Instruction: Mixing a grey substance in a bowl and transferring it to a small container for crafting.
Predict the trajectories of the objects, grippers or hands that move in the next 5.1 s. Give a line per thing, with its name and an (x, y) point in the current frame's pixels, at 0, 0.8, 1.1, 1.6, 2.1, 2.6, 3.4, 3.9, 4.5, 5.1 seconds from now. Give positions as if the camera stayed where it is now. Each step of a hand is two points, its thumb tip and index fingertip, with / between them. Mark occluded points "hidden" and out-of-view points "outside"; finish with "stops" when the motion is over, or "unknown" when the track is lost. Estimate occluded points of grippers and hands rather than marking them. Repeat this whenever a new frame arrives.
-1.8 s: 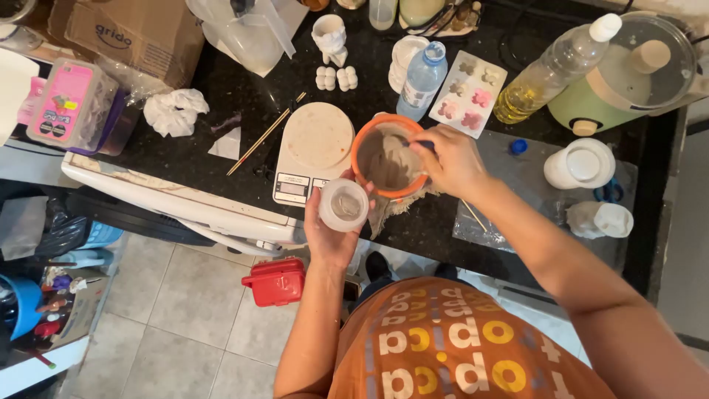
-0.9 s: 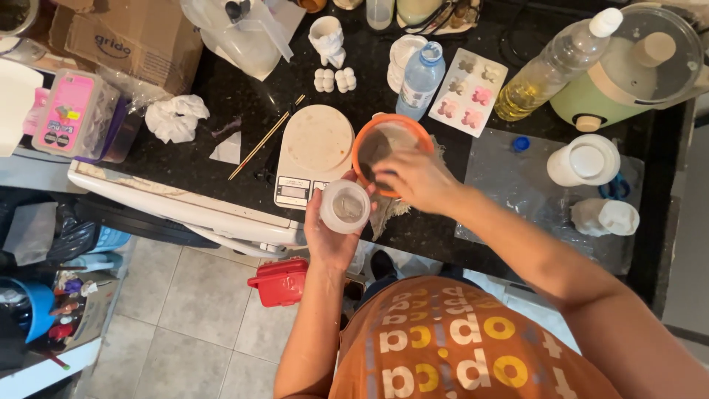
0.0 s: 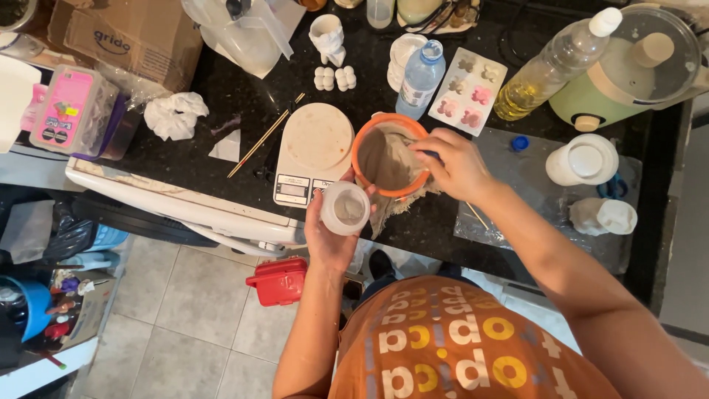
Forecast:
small round translucent white mold: (345, 208) (333, 203) (360, 169) (386, 148) (388, 147) (362, 166) (464, 241) (442, 225) (437, 220) (434, 225)
spoon with dark blue handle: (419, 153) (428, 156) (466, 133) (437, 192) (442, 191) (452, 139) (420, 163) (420, 163) (420, 163) (414, 160)
left hand: (315, 191)/(349, 173) (300, 187)/(333, 175) (323, 147)/(367, 140) (349, 121)/(401, 117) (350, 120)/(404, 116) (325, 145)/(370, 138) (429, 227)/(443, 209) (444, 246)/(421, 218) (442, 242)/(416, 219) (364, 170)/(359, 176)
right hand: (418, 155)/(414, 149) (474, 144)/(458, 147) (534, 125)/(513, 122) (460, 235)/(452, 217) (466, 232)/(455, 211) (484, 145)/(478, 141) (460, 273)/(478, 215) (450, 244)/(454, 207) (447, 237)/(449, 201) (416, 174)/(425, 152)

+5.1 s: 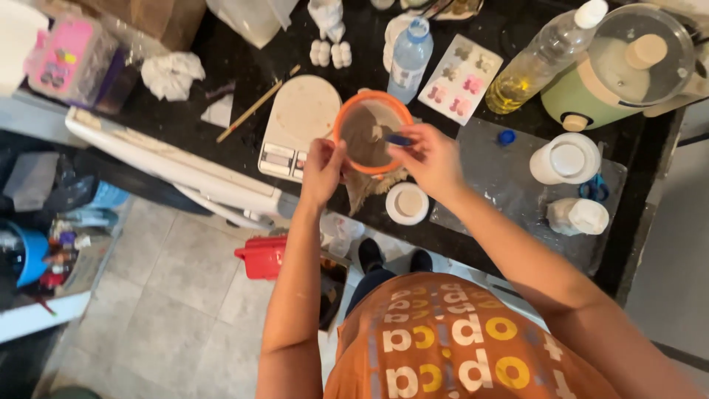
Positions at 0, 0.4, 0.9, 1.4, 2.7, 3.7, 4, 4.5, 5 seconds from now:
small round translucent white mold: (407, 204) (407, 204) (407, 204) (407, 204) (407, 204) (414, 203) (458, 206) (488, 197) (496, 212)
orange plastic mixing bucket: (373, 133) (379, 154) (385, 153) (370, 140) stops
spoon with dark blue handle: (393, 139) (401, 143) (415, 168) (459, 179) (468, 210) (401, 144) stops
left hand: (342, 142)/(338, 150) (368, 184)/(359, 181) (374, 186)/(365, 185) (345, 163)/(343, 167) (346, 151)/(345, 158) (417, 222)/(408, 180) (461, 219)/(445, 178) (519, 221)/(476, 173) (543, 258)/(510, 178)
right hand: (389, 150)/(401, 129) (391, 166)/(389, 159) (434, 164)/(424, 161) (509, 185)/(498, 182) (510, 218)/(498, 212) (454, 162)/(462, 137) (548, 218)/(505, 166) (515, 209)/(514, 182) (526, 198)/(512, 180)

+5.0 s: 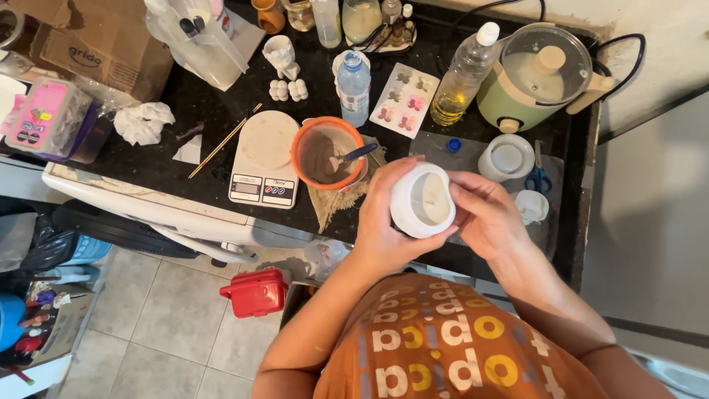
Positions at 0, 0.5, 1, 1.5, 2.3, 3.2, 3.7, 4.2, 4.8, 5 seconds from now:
small round translucent white mold: (422, 199) (413, 192) (420, 187) (431, 168) (415, 167) (412, 156) (410, 145) (405, 147) (413, 180) (413, 188)
left hand: (455, 228)/(414, 163) (453, 229)/(399, 155) (445, 247)/(402, 141) (461, 216)/(384, 121) (458, 184)/(381, 128) (469, 209)/(380, 96) (459, 163)/(365, 87) (455, 165)/(359, 94) (459, 236)/(374, 97) (463, 221)/(388, 124)
right hand: (454, 188)/(441, 175) (454, 192)/(441, 174) (455, 269)/(528, 209) (477, 231)/(470, 153) (535, 237)/(491, 107) (473, 144)/(456, 96) (550, 205)/(556, 71) (542, 214)/(554, 80) (466, 165)/(435, 115) (471, 162)/(446, 100)

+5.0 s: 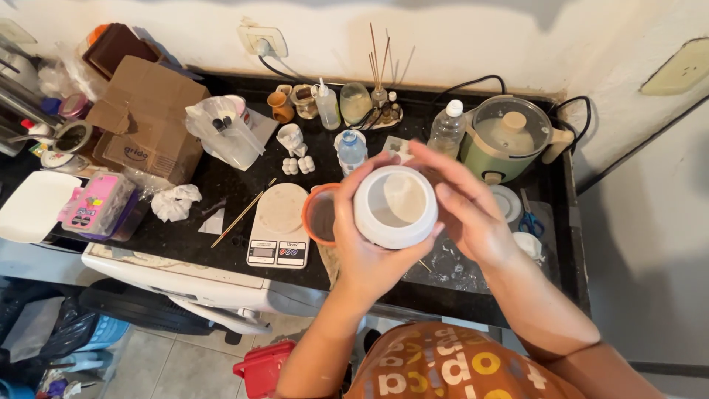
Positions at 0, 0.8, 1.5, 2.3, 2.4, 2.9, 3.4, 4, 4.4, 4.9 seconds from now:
small round translucent white mold: (395, 206) (383, 205) (404, 205) (388, 202) (388, 202) (396, 200) (373, 194) (393, 204) stops
left hand: (436, 229)/(371, 162) (426, 213)/(355, 173) (425, 246)/(370, 173) (427, 220)/(354, 167) (424, 219)/(354, 169) (426, 213)/(363, 167) (423, 210)/(327, 172) (430, 228)/(359, 174) (429, 221)/(356, 177) (430, 219)/(355, 175)
right hand: (439, 188)/(416, 148) (477, 217)/(463, 136) (435, 240)/(425, 165) (482, 201)/(451, 138) (477, 210)/(411, 157) (484, 207)/(417, 152) (442, 211)/(423, 179) (469, 188)/(473, 139) (460, 226)/(446, 150) (464, 244)/(420, 163)

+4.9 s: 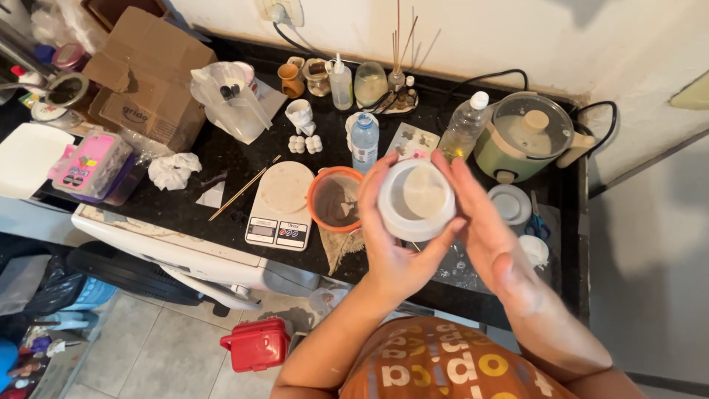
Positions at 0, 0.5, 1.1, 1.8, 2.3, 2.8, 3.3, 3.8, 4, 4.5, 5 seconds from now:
small round translucent white mold: (417, 198) (435, 186) (456, 177) (448, 201) (386, 256) (376, 258) stops
orange plastic mixing bucket: (336, 199) (336, 199) (336, 199) (336, 199) (336, 199) (336, 199) (322, 187) (324, 191) (321, 183) (323, 180) (314, 174)
spoon with dark blue handle: (351, 206) (351, 206) (351, 206) (351, 206) (351, 206) (351, 206) (308, 149) (294, 156) (302, 182) (315, 165) (314, 185)
left hand: (458, 224)/(382, 168) (474, 220)/(395, 149) (442, 229)/(407, 207) (455, 249)/(414, 189) (390, 280)/(369, 248) (317, 240)/(315, 234) (324, 233)/(319, 229) (324, 237)/(321, 232) (326, 234)/(320, 229) (329, 235)/(321, 226) (329, 228)/(322, 225)
right hand: (507, 260)/(455, 162) (475, 208)/(463, 155) (489, 217)/(491, 147) (477, 236)/(475, 166) (398, 274)/(397, 237) (393, 213)/(398, 193) (358, 206)/(356, 196) (359, 218)/(347, 213) (356, 242)/(345, 235) (376, 217)/(370, 208) (378, 236)/(370, 229)

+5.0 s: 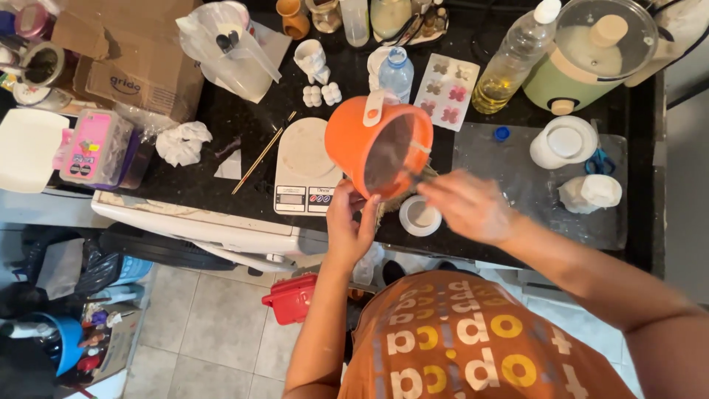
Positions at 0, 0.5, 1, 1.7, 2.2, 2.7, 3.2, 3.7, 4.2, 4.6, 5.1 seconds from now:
orange plastic mixing bucket: (379, 145) (371, 142) (379, 142) (389, 165) (361, 172) (348, 178) (347, 179) (354, 178) (384, 174) (413, 163) (425, 143)
spoon with dark blue handle: (412, 174) (426, 170) (431, 147) (433, 165) (476, 196) (466, 217) (448, 232) (469, 219) (458, 186) (432, 173) (431, 177)
left hand: (377, 195)/(367, 192) (384, 192)/(373, 191) (385, 193)/(374, 191) (367, 200)/(364, 202) (341, 206)/(337, 207) (333, 211)/(329, 212) (333, 211)/(329, 211) (341, 210)/(335, 210) (371, 212)/(362, 206) (385, 210)/(374, 201) (394, 195)/(381, 190)
right hand: (432, 198)/(424, 191) (437, 185)/(433, 174) (443, 148)/(434, 142) (474, 153)/(462, 155) (520, 187)/(508, 187) (495, 220)/(487, 214) (468, 253)/(461, 245) (500, 227)/(491, 221) (499, 194)/(489, 185) (443, 196)/(438, 188) (444, 204)/(437, 196)

